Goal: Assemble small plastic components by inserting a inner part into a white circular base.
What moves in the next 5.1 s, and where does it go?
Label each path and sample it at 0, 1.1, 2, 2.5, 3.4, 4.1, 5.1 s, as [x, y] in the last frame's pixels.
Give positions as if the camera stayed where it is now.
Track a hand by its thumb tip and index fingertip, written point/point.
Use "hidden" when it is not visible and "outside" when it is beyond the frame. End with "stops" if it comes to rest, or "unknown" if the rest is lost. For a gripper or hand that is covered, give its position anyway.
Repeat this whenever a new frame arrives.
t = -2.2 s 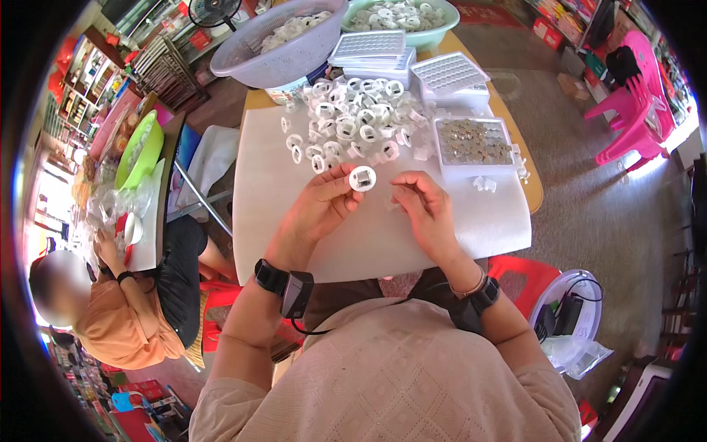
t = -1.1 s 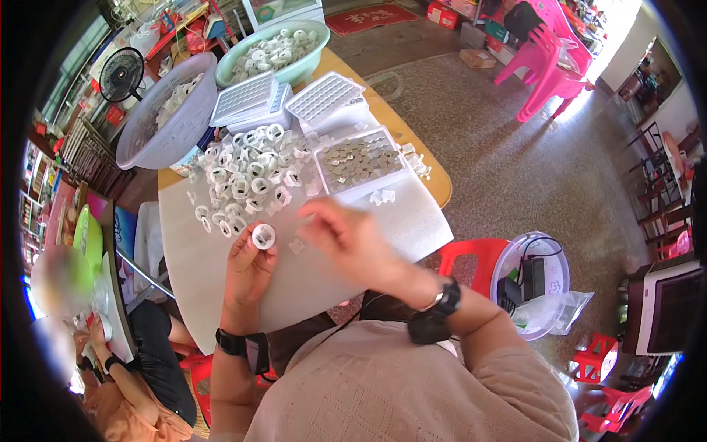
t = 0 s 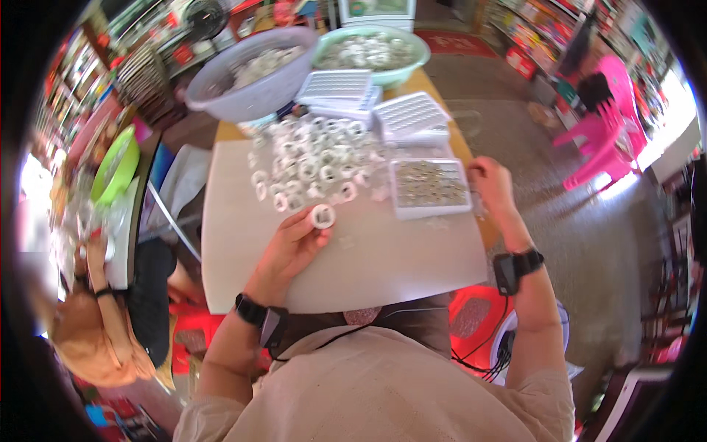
white circular plastic base: [323, 217] [335, 228] [330, 229] [334, 220] [340, 228] [342, 229] [328, 221]
left hand: [309, 215]/[324, 206] [322, 225]/[342, 218] [317, 226]/[335, 219] [318, 220]/[337, 211] [330, 223]/[348, 215] [332, 224]/[349, 218] [325, 215]/[340, 213]
right hand: [474, 170]/[472, 167] [337, 227]/[343, 216] [468, 186]/[466, 182] [354, 219]/[352, 211] [349, 230]/[344, 217] [350, 226]/[345, 219] [337, 222]/[333, 207]

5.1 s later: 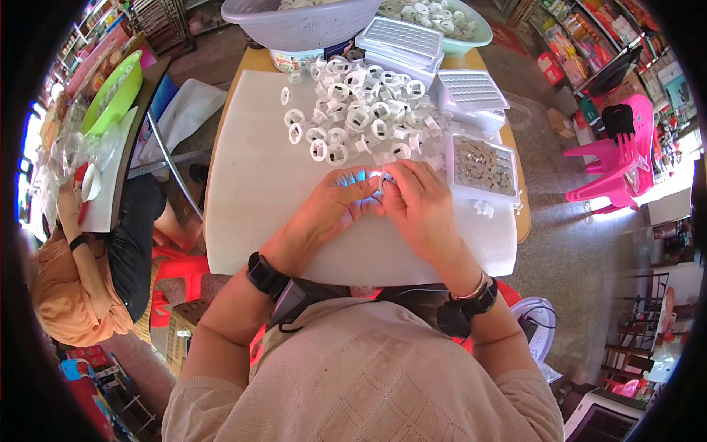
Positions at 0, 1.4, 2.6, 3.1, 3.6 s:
white circular plastic base: [379, 182] [379, 163] [384, 175] [391, 177] [389, 183]
left hand: [376, 175]/[390, 176] [360, 160]/[378, 153] [365, 170]/[384, 162] [373, 178]/[390, 166] [374, 177]/[392, 172]
right hand: [391, 187]/[392, 169] [402, 213]/[395, 200] [412, 191]/[417, 184] [402, 191]/[405, 182] [400, 195]/[401, 177]

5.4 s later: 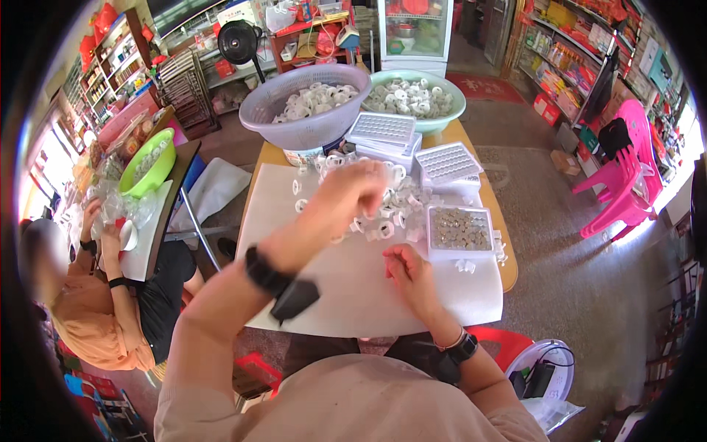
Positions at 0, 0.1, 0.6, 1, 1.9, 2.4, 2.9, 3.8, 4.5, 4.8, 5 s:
white circular plastic base: [335, 233] [335, 233] [335, 233] [335, 236] [329, 245] [328, 260] [328, 258] [332, 254] [335, 260] [336, 262] [365, 250]
left hand: [381, 182]/[382, 176] [390, 107]/[384, 97] [323, 218]/[323, 210] [332, 245]/[332, 229] [330, 240]/[326, 237] [329, 252]/[328, 250] [327, 249]/[328, 251] [327, 253]/[329, 247] [327, 259]/[329, 255] [328, 258]/[330, 253] [355, 244]/[359, 239]
right hand: [391, 259]/[388, 254] [387, 261]/[385, 257] [388, 260]/[384, 256] [392, 259]/[388, 253] [391, 249]/[388, 248] [392, 245]/[389, 244] [395, 248]/[392, 247] [388, 247]/[385, 245] [389, 252]/[386, 250] [387, 256]/[384, 254] [388, 259]/[387, 252]

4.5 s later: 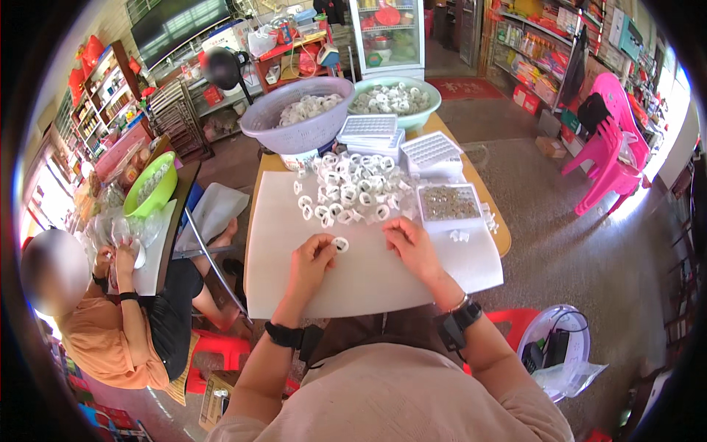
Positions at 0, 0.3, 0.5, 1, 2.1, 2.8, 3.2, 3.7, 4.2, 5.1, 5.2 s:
white circular plastic base: [340, 244] [342, 244] [368, 229] [387, 230] [379, 228] [378, 220] [379, 223] [382, 235] [368, 215] [376, 221] [376, 223]
left hand: [333, 248]/[335, 244] [334, 243]/[336, 239] [357, 227]/[360, 223] [372, 227]/[382, 222] [368, 227]/[380, 222] [366, 220]/[379, 215] [368, 223]/[381, 215] [371, 233]/[386, 227] [357, 214]/[372, 209] [367, 223]/[384, 215] [368, 225]/[385, 215]
right hand: [389, 233]/[386, 232] [388, 238]/[385, 237] [389, 240]/[387, 234] [390, 233]/[392, 228] [458, 201]/[457, 199] [440, 201]/[439, 199] [390, 223]/[390, 221] [390, 231]/[394, 223] [449, 208]/[447, 205] [383, 222]/[381, 216] [384, 222]/[383, 218]

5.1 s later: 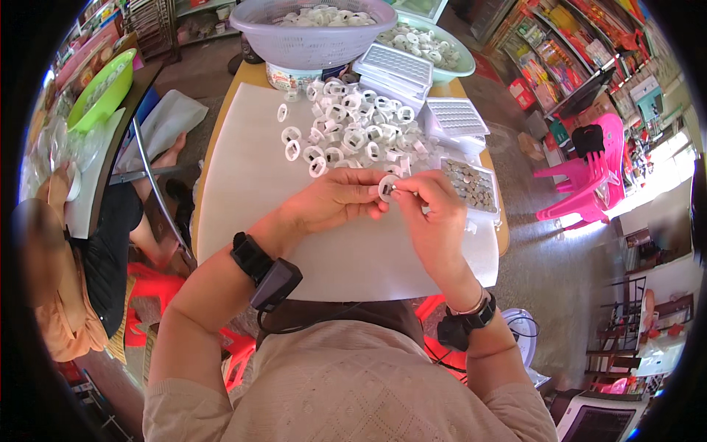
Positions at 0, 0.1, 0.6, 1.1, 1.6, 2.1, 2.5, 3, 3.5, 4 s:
white circular plastic base: [389, 188] [388, 189] [392, 194] [390, 203] [388, 197] [388, 189] [389, 193] [389, 194] [381, 189] [376, 188]
left hand: [376, 187]/[397, 181] [377, 189]/[397, 181] [380, 193]/[399, 184] [381, 198]/[399, 193] [379, 194]/[398, 188] [378, 187]/[396, 182] [378, 191]/[396, 184] [378, 192]/[396, 185] [371, 185]/[388, 180] [366, 185]/[380, 180]
right hand: [401, 193]/[402, 185] [401, 193]/[403, 188] [400, 197]/[403, 184] [394, 208]/[398, 193] [389, 202]/[396, 189] [396, 197]/[401, 190] [398, 201]/[401, 194] [397, 195]/[399, 183] [386, 189]/[390, 179] [388, 192]/[393, 178]

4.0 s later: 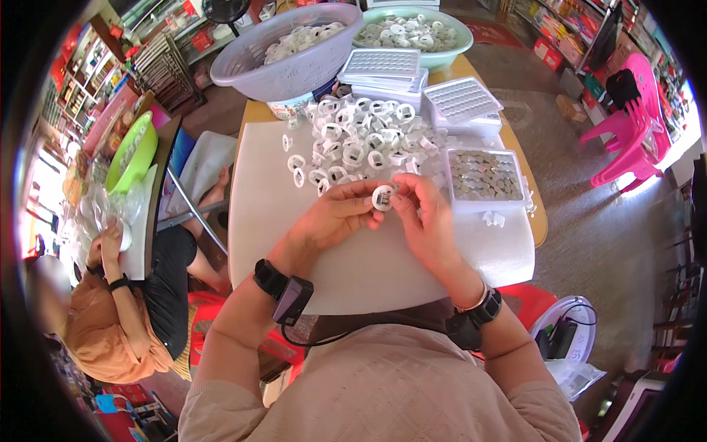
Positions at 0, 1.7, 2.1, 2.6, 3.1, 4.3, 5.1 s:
white circular plastic base: [383, 198] [381, 198] [387, 196] [352, 162] hidden [359, 166] [349, 160]
left hand: [371, 197]/[389, 188] [366, 188]/[384, 187] [372, 190]/[388, 184] [334, 163]/[350, 163] unknown
right hand: [396, 199]/[398, 185] [391, 207]/[395, 190] [398, 196]/[399, 191] [399, 205]/[392, 188] [400, 204]/[392, 191] [394, 206]/[386, 201] [389, 217]/[387, 210]

